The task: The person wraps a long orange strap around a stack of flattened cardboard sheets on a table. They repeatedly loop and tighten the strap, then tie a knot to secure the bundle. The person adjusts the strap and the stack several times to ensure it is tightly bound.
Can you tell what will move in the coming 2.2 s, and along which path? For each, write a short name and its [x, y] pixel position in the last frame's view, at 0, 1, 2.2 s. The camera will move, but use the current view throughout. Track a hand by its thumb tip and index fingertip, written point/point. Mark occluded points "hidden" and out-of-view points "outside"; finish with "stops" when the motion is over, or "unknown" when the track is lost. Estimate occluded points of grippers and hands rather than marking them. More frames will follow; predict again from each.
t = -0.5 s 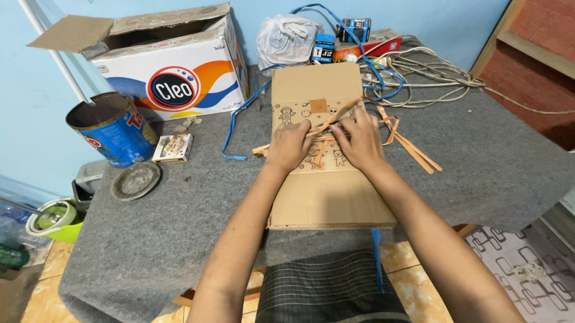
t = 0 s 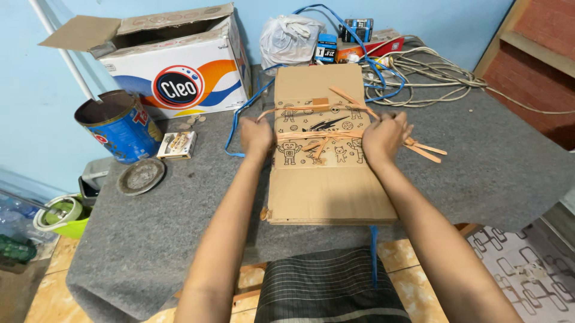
left hand: [262, 117]/[254, 121] [307, 130]/[306, 131] [304, 129]/[296, 131]
right hand: [379, 121]/[379, 118] [343, 138]/[344, 126] [336, 132]/[337, 128]

